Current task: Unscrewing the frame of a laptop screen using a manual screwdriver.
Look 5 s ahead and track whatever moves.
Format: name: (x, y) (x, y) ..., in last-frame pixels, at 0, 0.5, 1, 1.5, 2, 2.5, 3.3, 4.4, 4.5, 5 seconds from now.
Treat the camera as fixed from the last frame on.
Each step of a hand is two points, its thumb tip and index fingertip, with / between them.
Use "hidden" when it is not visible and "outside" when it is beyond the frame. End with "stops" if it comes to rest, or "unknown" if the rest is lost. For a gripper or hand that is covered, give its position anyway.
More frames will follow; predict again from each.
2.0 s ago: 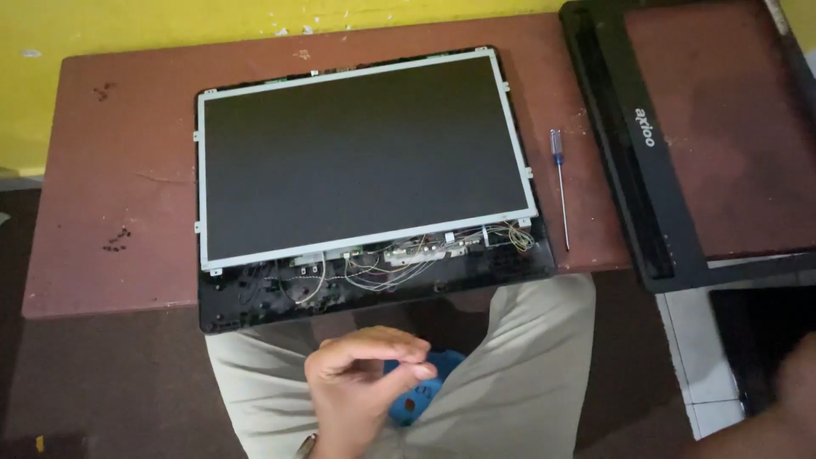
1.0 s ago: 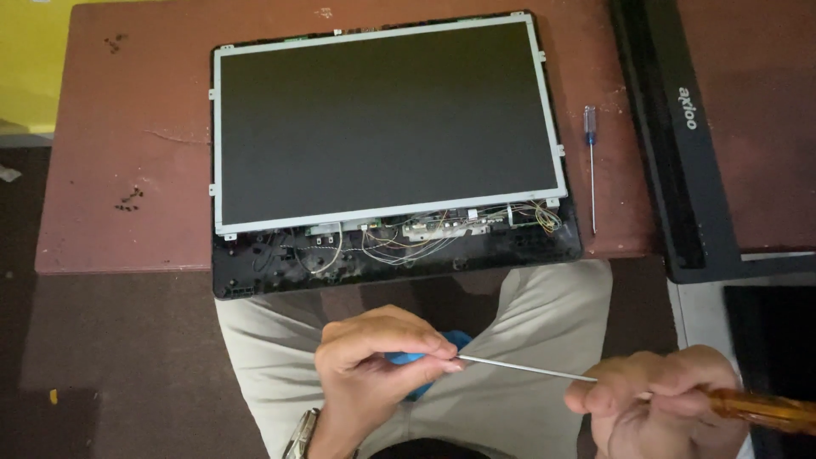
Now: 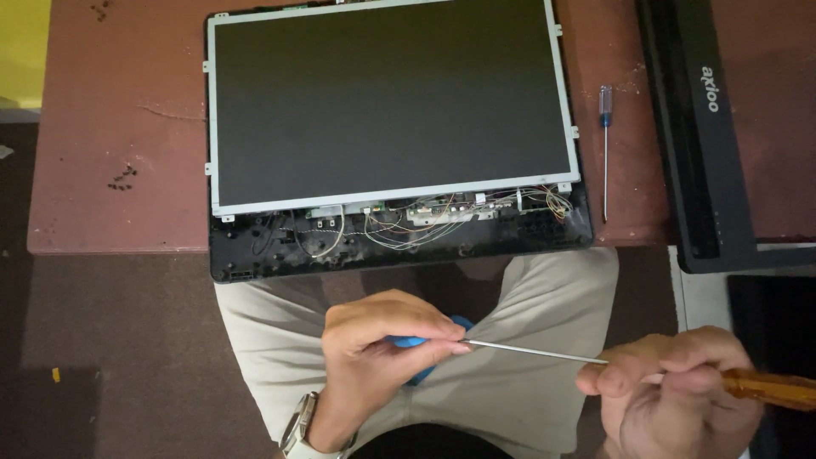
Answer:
long screwdriver with orange handle: (682, 376) (671, 341) (744, 293) (806, 150) outside outside outside (794, 198) (800, 191) (734, 131)
small black screw: (462, 340) (507, 284) (548, 234) (583, 189) (590, 209) (591, 218) (580, 215) hidden hidden hidden
left hand: (473, 350)/(455, 334) (459, 338)/(464, 331) (497, 316)/(493, 279) (563, 214)/(597, 169) (582, 231)/(605, 194) (592, 226)/(595, 215) (581, 224)/(574, 219) (591, 216)/(589, 190) (587, 202)/(594, 164) (610, 184)/(618, 175)
right hand: (684, 368)/(668, 363) (616, 345)/(618, 319) (680, 266)/(714, 257) (716, 144)/outside (767, 160)/outside (780, 176)/(759, 193) (769, 182)/(734, 210) (699, 176)/outside (702, 171)/outside (650, 140)/(712, 62)

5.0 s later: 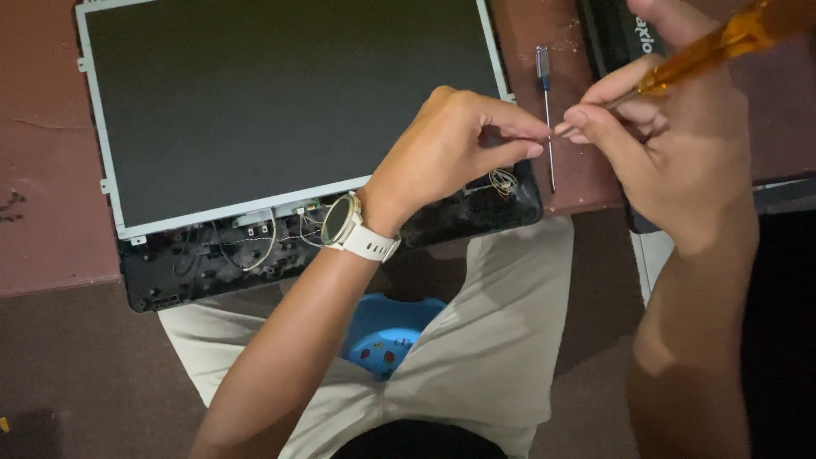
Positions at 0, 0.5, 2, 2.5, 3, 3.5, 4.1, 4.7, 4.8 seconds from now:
long screwdriver with orange handle: (657, 82) (638, 78) (708, 144) (688, 175) (737, 240) (637, 351) (647, 375) (649, 365) (656, 366)
small black screw: hidden hidden hidden hidden hidden (420, 308) (422, 314) (432, 280) (432, 277)
left hand: (542, 152)/(549, 142) (536, 145)/(548, 138) (484, 144)/(504, 149) (473, 155)/(493, 159) (513, 227)/(518, 211) (414, 316)/(417, 301) (415, 322)/(420, 307) (440, 318)/(454, 273) (428, 317)/(462, 254)
right hand: (576, 101)/(627, 6) (561, 94)/(595, 14) (635, 131)/(643, 146) (629, 158)/(663, 159) (716, 225)/(757, 210) (717, 384)/(730, 357) (725, 407)/(712, 406) (652, 375)/(595, 340) (711, 391)/(644, 360)

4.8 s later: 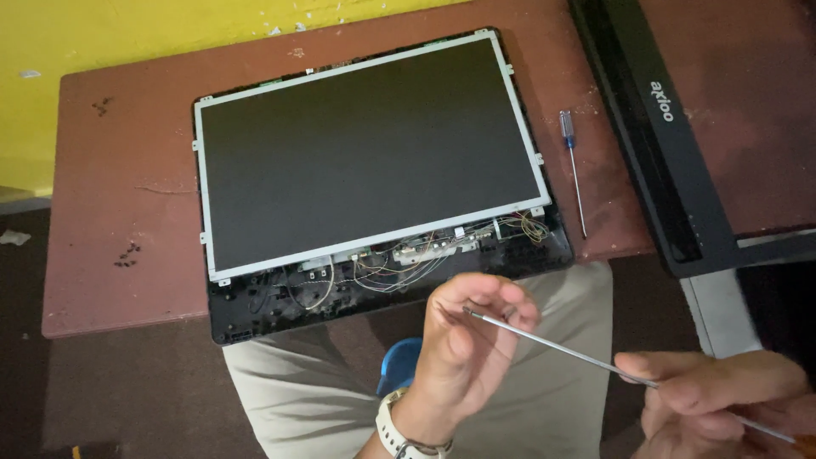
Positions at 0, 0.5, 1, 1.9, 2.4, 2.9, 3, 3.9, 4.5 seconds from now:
long screwdriver with orange handle: (682, 395) (745, 212) (641, 145) (621, 143) (610, 136) stops
left hand: (463, 342)/(492, 288) (537, 208)/(548, 195) (566, 198)/(573, 192) (555, 195)/(561, 194) (558, 195)/(559, 194) (557, 199)/(559, 192) (555, 199)/(560, 192) (555, 200)/(527, 209) (554, 201)/(530, 211)
right hand: (740, 421)/(668, 388) (678, 197)/(686, 214) (590, 161)/(610, 127) (575, 159)/(595, 124) (564, 164)/(565, 167) (553, 168)/(563, 164) (554, 168)/(553, 157) (560, 168)/(559, 152) (563, 164)/(565, 148)

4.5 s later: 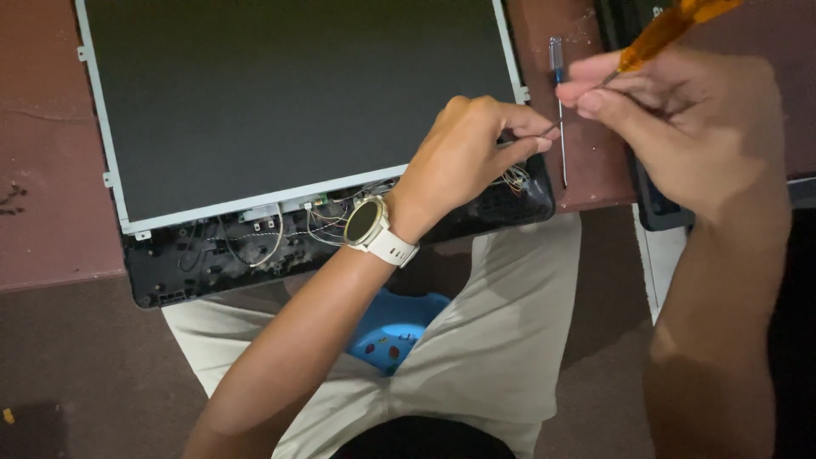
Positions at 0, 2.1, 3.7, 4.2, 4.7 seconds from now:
long screwdriver with orange handle: (631, 59) outside outside outside outside
right hand: (572, 97)/(576, 75) outside outside outside outside

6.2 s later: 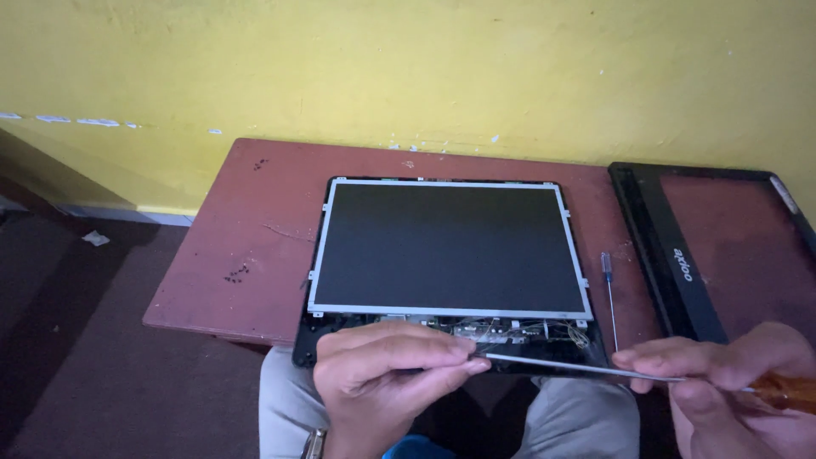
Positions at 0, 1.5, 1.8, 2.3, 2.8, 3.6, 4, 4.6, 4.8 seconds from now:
long screwdriver with orange handle: (701, 381) (693, 424) (677, 393) (690, 382) (692, 386) (704, 244) (667, 231) (656, 234) (654, 229)
small black screw: (478, 354) (501, 354) (514, 349) (506, 341) (518, 342) hidden hidden hidden hidden
left hand: (490, 369)/(468, 353) (496, 355)/(504, 337) (508, 351)/(514, 340) (504, 349)/(502, 322) (505, 347)/(513, 337) (622, 281)/(622, 268) (619, 271)/(620, 266) (615, 270)/(616, 269) (612, 268)/(616, 268)
right hand: (685, 377)/(714, 362) (657, 417)/(626, 401) (614, 382)/(661, 376) (639, 372)/(688, 369) (647, 374)/(688, 375) (663, 253)/(677, 237) (639, 243)/(645, 222) (629, 246)/(635, 223) (620, 239)/(633, 241)

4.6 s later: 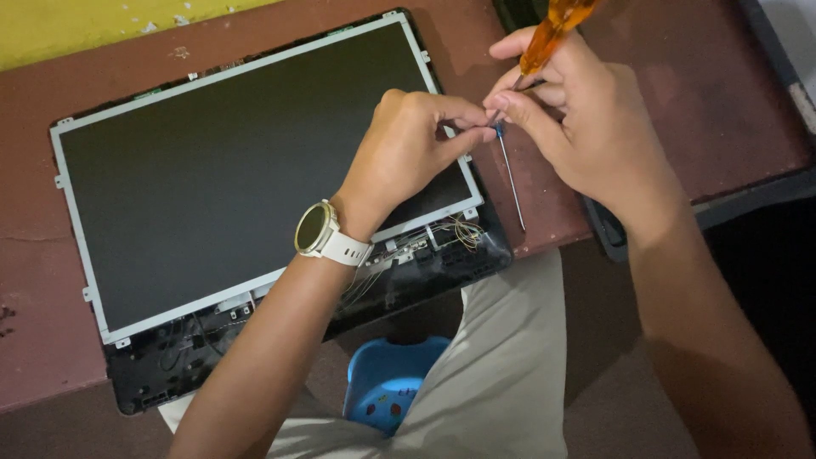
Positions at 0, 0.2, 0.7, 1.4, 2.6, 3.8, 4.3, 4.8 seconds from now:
left hand: (493, 136)/(494, 134) (490, 134)/(494, 131) (490, 134)/(491, 141) (486, 141)/(483, 148) (484, 142)/(484, 150) outside outside outside
right hand: (497, 99)/(497, 56) (483, 92)/(501, 90) (486, 102)/(489, 94) (476, 110)/(486, 91) (483, 106)/(481, 88) unknown

